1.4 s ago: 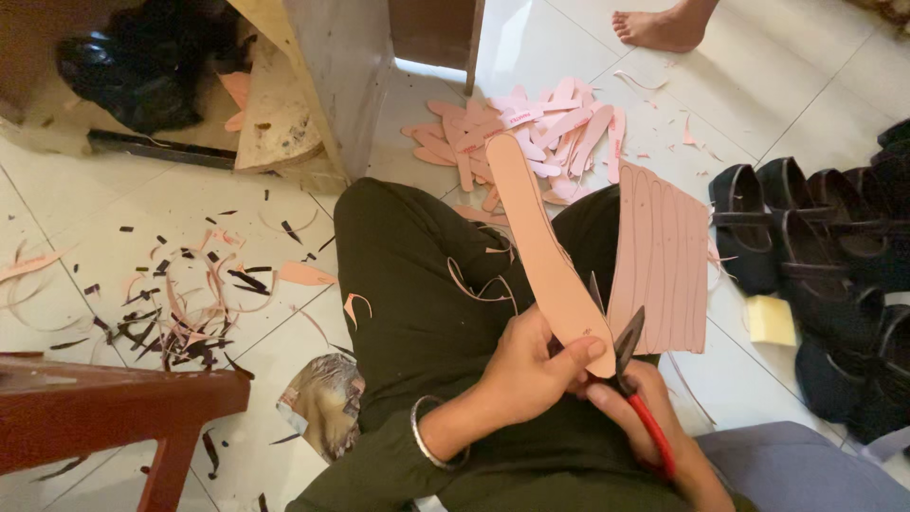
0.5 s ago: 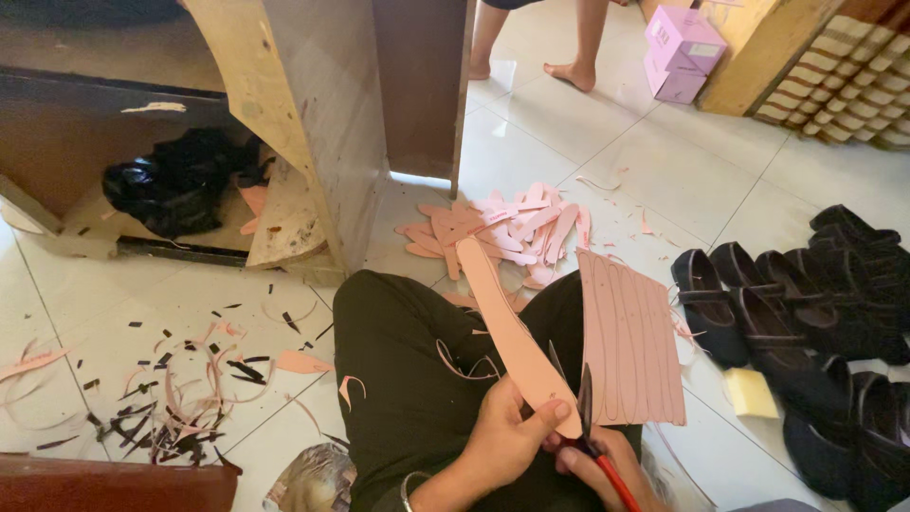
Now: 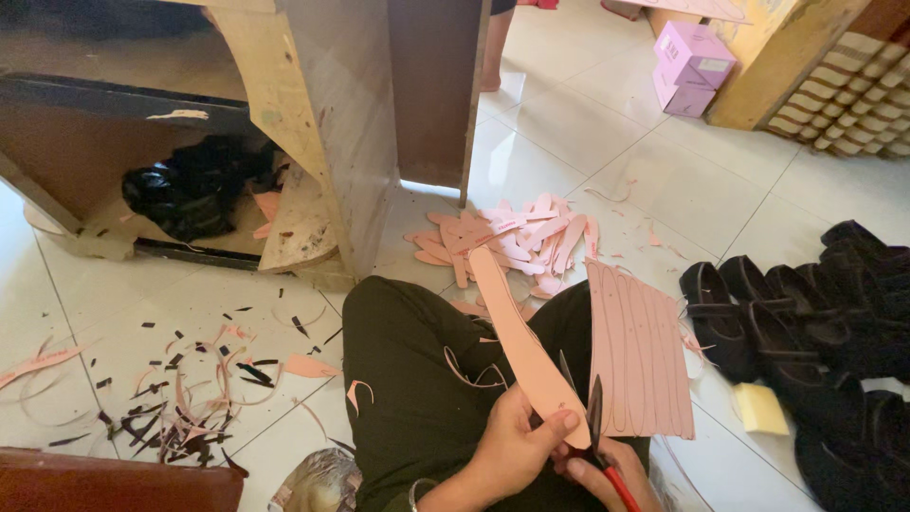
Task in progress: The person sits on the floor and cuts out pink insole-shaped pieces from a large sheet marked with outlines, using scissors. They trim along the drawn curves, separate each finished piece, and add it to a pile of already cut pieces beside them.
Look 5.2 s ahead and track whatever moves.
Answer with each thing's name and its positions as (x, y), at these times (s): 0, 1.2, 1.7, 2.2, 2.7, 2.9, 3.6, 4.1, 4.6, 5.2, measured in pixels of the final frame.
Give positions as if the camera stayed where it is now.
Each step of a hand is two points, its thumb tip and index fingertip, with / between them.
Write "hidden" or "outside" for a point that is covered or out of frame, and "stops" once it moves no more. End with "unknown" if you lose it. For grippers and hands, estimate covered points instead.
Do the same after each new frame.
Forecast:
red-handled scissors: (596, 454) (594, 456) (597, 460) (611, 482) (609, 477) (615, 485) (655, 433) (710, 431) (679, 407) (609, 444)
pink insole-shaped piece: (525, 351) (520, 353) (520, 354) (521, 361) (519, 358) (533, 362) (550, 402) (573, 412) (568, 461) (559, 384)
left hand: (571, 416)/(565, 407) (569, 410)/(570, 417) (573, 418)/(575, 421) (579, 430)/(582, 431) (578, 425)/(580, 424) (587, 433)/(584, 426) (532, 379)/(536, 371) (519, 375)/(517, 374) (546, 465)/(549, 456) (545, 380)/(548, 381)
right hand: (571, 465)/(562, 452) (573, 467)/(561, 449) (575, 476)/(562, 460) (585, 492)/(574, 479) (582, 485)/(576, 470) (578, 478)/(576, 469) (622, 451)/(620, 457) (665, 436)/(661, 425) (642, 413)/(644, 406) (580, 471)/(585, 474)

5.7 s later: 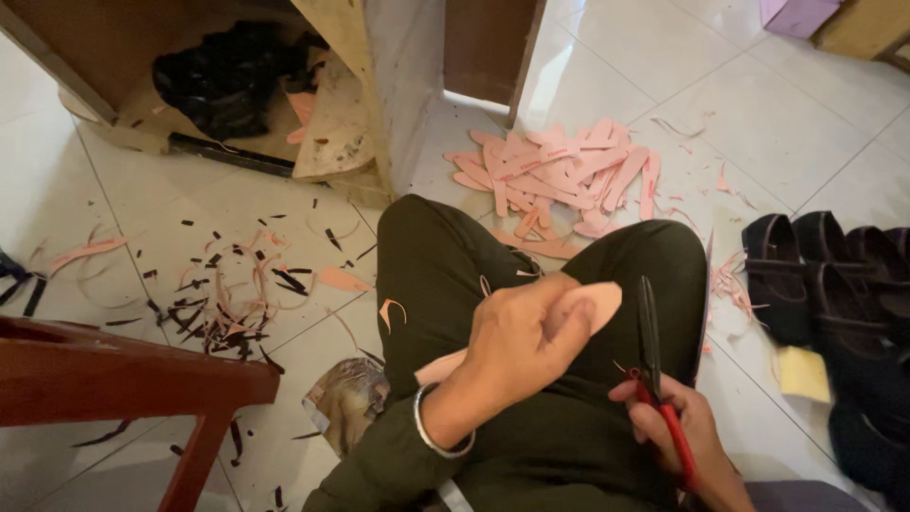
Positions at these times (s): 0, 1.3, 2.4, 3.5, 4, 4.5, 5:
red-handled scissors: (653, 390) (658, 436) (643, 425) (684, 379) (781, 375) (805, 367) (658, 377)
pink insole-shaped piece: (576, 307) (503, 361) (500, 357) (558, 320) (646, 353) (662, 387) (598, 290)
left hand: (586, 307)/(579, 298) (594, 362)/(602, 344) (593, 366)/(589, 349) (501, 259)/(493, 248) (570, 337)/(570, 316) (589, 403)/(604, 384) (589, 353)/(577, 332)
right hand: (631, 410)/(618, 396) (651, 463)/(640, 459) (630, 448)/(632, 457) (642, 403)/(629, 389) (721, 382)/(701, 385) (767, 379)/(743, 329) (625, 414)/(616, 377)

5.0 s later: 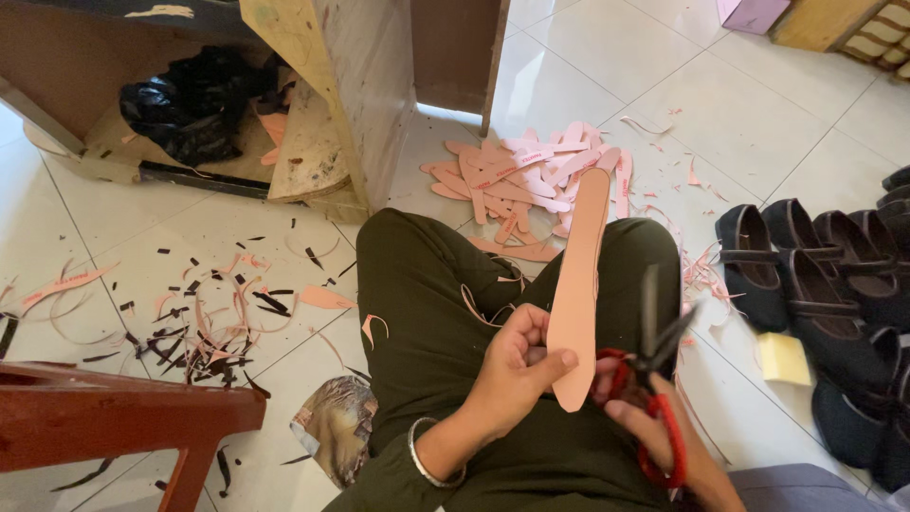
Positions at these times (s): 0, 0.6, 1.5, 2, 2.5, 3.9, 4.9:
red-handled scissors: (644, 373) (622, 401) (625, 411) (628, 417) (627, 419) (623, 390) (620, 360)
pink insole-shaped piece: (577, 292) (584, 314) (570, 326) (574, 335) (567, 347) (594, 375) (608, 387)
left hand: (573, 354)/(560, 334) (585, 369)/(573, 354) (580, 348)/(590, 348) (584, 353)/(594, 355) (564, 328)/(574, 331) (584, 350)/(595, 361) (597, 349)/(605, 370)
right hand: (615, 411)/(604, 376) (586, 414)/(580, 399) (601, 436)/(590, 409) (597, 427)/(601, 422) (603, 432)/(597, 418) (602, 414)/(615, 420) (603, 411)/(609, 420)

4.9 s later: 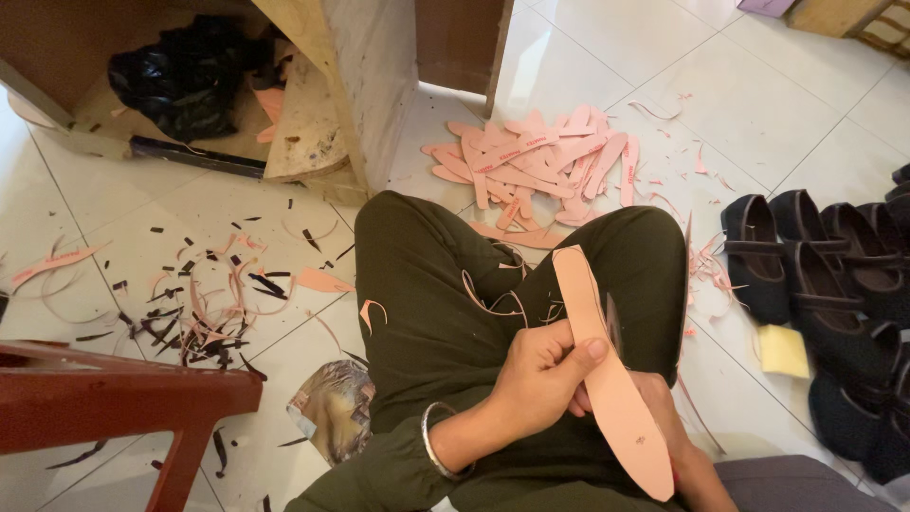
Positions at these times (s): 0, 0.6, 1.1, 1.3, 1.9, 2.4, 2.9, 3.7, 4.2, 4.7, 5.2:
red-handled scissors: (619, 348) (620, 358) (608, 351) (619, 366) (602, 333) (606, 331) (613, 342) (642, 333) (626, 335) stops
pink insole-shaped piece: (609, 377) (607, 386) (603, 387) (610, 397) (607, 394) (614, 399) (615, 405) (536, 346) (550, 371) (553, 374) (553, 379)
left hand: (598, 339)/(605, 359) (590, 326)/(598, 342) (577, 310)/(585, 323) (588, 321)/(594, 336) (580, 308)/(588, 313) (587, 316)/(593, 323) (589, 322)/(593, 331) (574, 263)/(583, 266) (607, 297)/(611, 310) (608, 299)/(604, 318) (611, 302)/(610, 320)
right hand: (600, 399)/(606, 408) (597, 394)/(603, 408) (592, 406)/(593, 406) (596, 396)/(601, 403) (584, 392)/(583, 399) (589, 387)/(592, 399) (588, 381)/(589, 391) (620, 359)/(610, 335) (608, 359)/(599, 350) (603, 355)/(596, 354) (603, 367)/(595, 362)

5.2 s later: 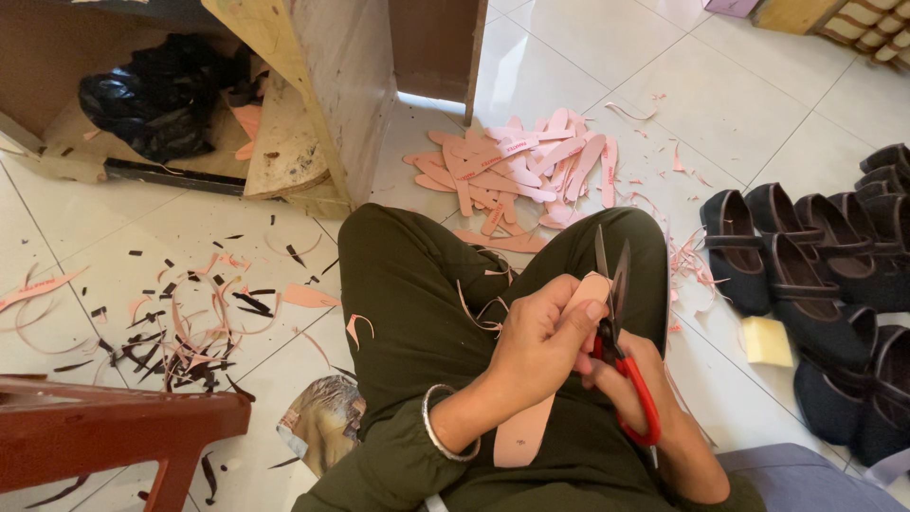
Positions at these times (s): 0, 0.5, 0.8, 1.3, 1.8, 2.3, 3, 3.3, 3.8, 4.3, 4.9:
red-handled scissors: (611, 338) (616, 342) (623, 335) (722, 315) (635, 355) (593, 363) (591, 365) (593, 369) (588, 375) (563, 366) (557, 365)
pink insole-shaped piece: (543, 384) (538, 384) (570, 314) (561, 300) (519, 249) (478, 273) (468, 297) (471, 302) (460, 278) (485, 268) hidden
left hand: (595, 304)/(596, 322) (594, 306)/(595, 324) (586, 315)/(580, 326) (591, 328)/(573, 323) (573, 317)/(573, 314) (568, 313)/(552, 303) (576, 324)/(576, 324) (572, 326)/(562, 326) (549, 326)/(536, 310) (501, 329)/(501, 312) (505, 320)/(484, 274)
right hand: (593, 368)/(585, 364) (598, 363)/(592, 370) (603, 354)/(594, 356) (668, 323)/(658, 324) (609, 376)/(588, 363) (577, 399)/(567, 377) (577, 387)/(565, 382) (577, 386)/(567, 390) (571, 390)/(584, 403) (549, 385)/(561, 401) (547, 384)/(556, 402)

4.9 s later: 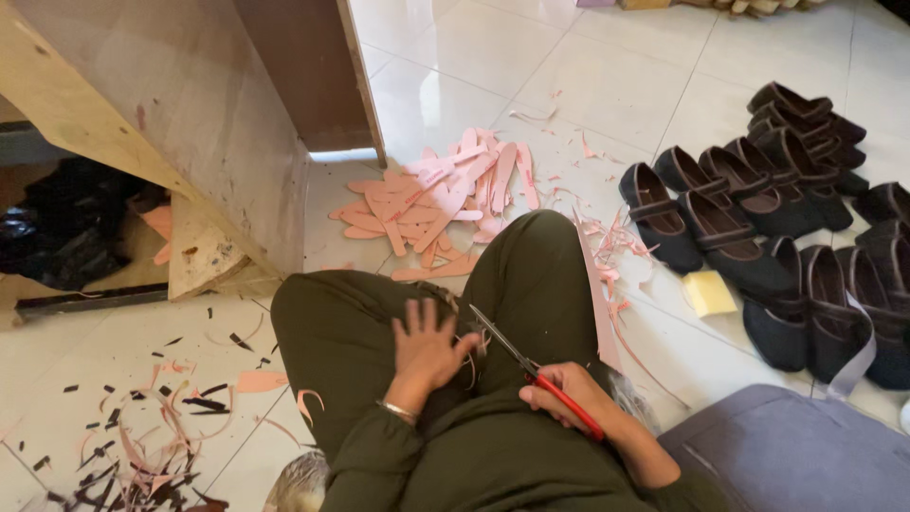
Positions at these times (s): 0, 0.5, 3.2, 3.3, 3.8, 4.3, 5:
red-handled scissors: (530, 370) (529, 370) (619, 355) (619, 356) (617, 360) (611, 362) (630, 395)
pink sheet with drawn outlines: (597, 296) (597, 296) (597, 296) (597, 296) (597, 296) (597, 296) (545, 232)
left hand: (472, 340)/(441, 301) (442, 310)/(443, 302) (619, 496)/(626, 475) (594, 410)/(594, 398) (555, 379)/(554, 374) (448, 303)/(421, 273) (528, 324)/(514, 290)
right hand: (525, 392)/(539, 407) (522, 394)/(539, 408) (605, 367)/(597, 392) (604, 367)/(601, 396) (600, 369)/(591, 388) (594, 374)/(587, 390) (621, 419)/(613, 417)

